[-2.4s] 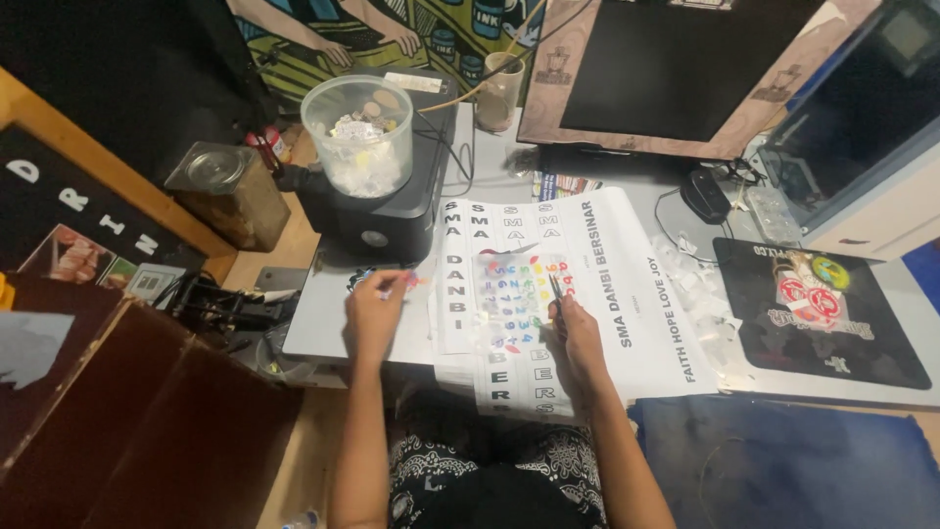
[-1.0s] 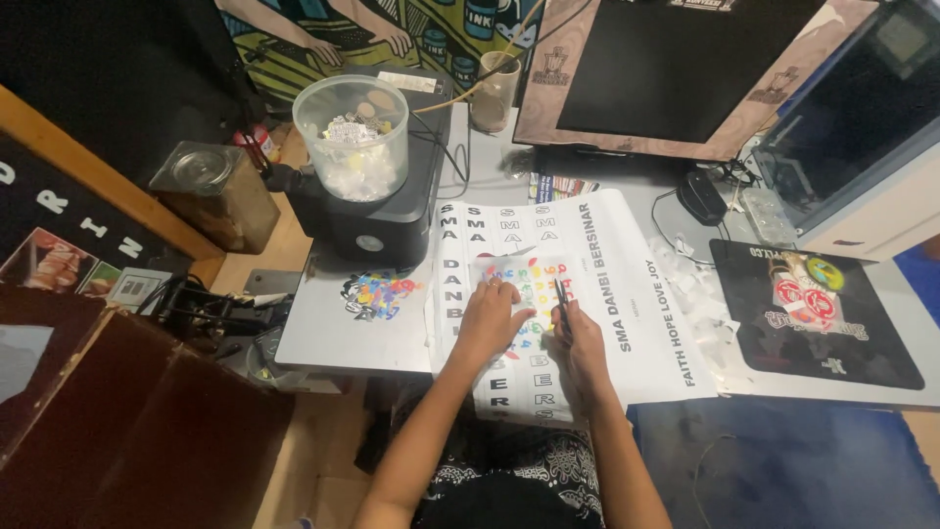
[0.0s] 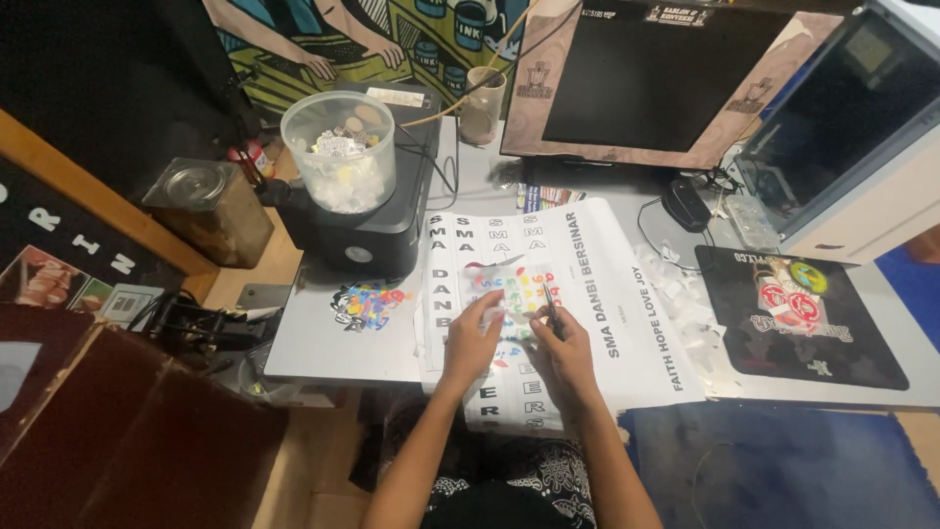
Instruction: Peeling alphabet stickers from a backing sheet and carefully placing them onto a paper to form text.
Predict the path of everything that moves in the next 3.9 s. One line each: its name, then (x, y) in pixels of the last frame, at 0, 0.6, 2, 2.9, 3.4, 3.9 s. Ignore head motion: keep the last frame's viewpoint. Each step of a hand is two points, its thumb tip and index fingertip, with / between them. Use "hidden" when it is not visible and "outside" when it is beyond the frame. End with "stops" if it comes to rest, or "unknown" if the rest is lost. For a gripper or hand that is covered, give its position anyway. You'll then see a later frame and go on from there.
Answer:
black tweezers: (552, 310) (552, 315) (537, 319) (523, 319) (529, 318) (531, 316)
small black letter sticker: (499, 298) (506, 310) (520, 318) (504, 310) (518, 317) (521, 319)
left hand: (503, 313)/(502, 293) (510, 310)/(512, 318) (519, 321)/(517, 318) (500, 306)/(499, 309) (514, 319)/(510, 320) (520, 325)/(517, 327)
right hand: (516, 317)/(521, 313) (522, 334)/(519, 321) (524, 330)/(523, 318) (530, 321)/(522, 343) (536, 317)/(527, 344) (539, 317)/(533, 345)

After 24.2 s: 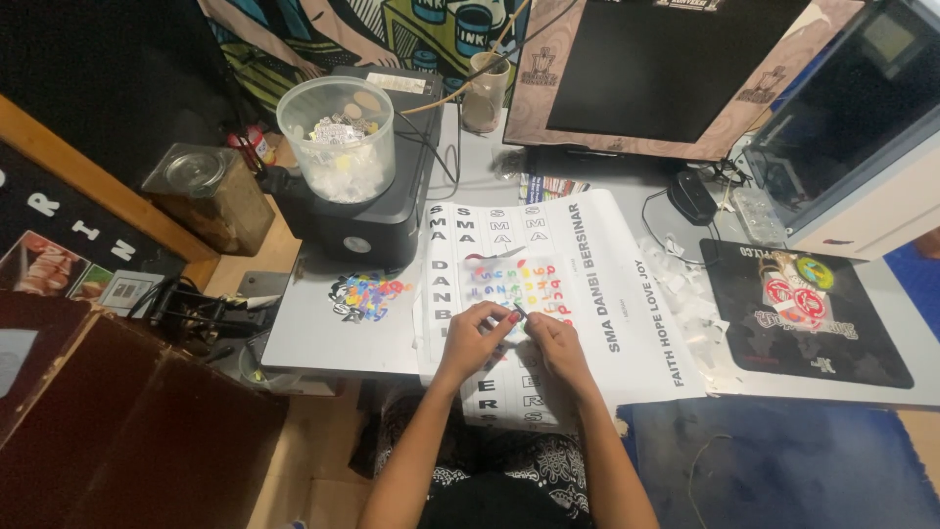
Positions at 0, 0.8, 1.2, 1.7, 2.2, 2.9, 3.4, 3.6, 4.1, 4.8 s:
black tweezers: (524, 313) (541, 300) (544, 303) (549, 316) (525, 317) (542, 308) (567, 301) (587, 315) (602, 315) (498, 336)
clear sheet of colourful alphabet stickers: (514, 306) (514, 306) (514, 306) (514, 306) (520, 311) (503, 312) (505, 312) (516, 314) (522, 304) (495, 289)
small black letter sticker: (519, 312) (495, 298) (466, 281) (459, 259) (473, 257) (375, 292) hidden hidden hidden hidden
left hand: (520, 316)/(516, 320) (496, 302)/(498, 304) (463, 286)/(467, 285) (454, 264)/(459, 255) (468, 262)/(477, 258) (382, 299)/(380, 295) (462, 318)/(450, 300) (499, 323)/(475, 282) (491, 281)/(473, 264) (442, 303)/(441, 283)
right hand: (531, 316)/(533, 344) (542, 306)/(533, 324) (538, 307)/(532, 326) (535, 314)/(530, 334) (513, 323)/(509, 338) (529, 314)/(517, 332) (564, 300)/(544, 314) (592, 297)/(569, 307) (613, 306)/(585, 312) (496, 324)/(477, 312)

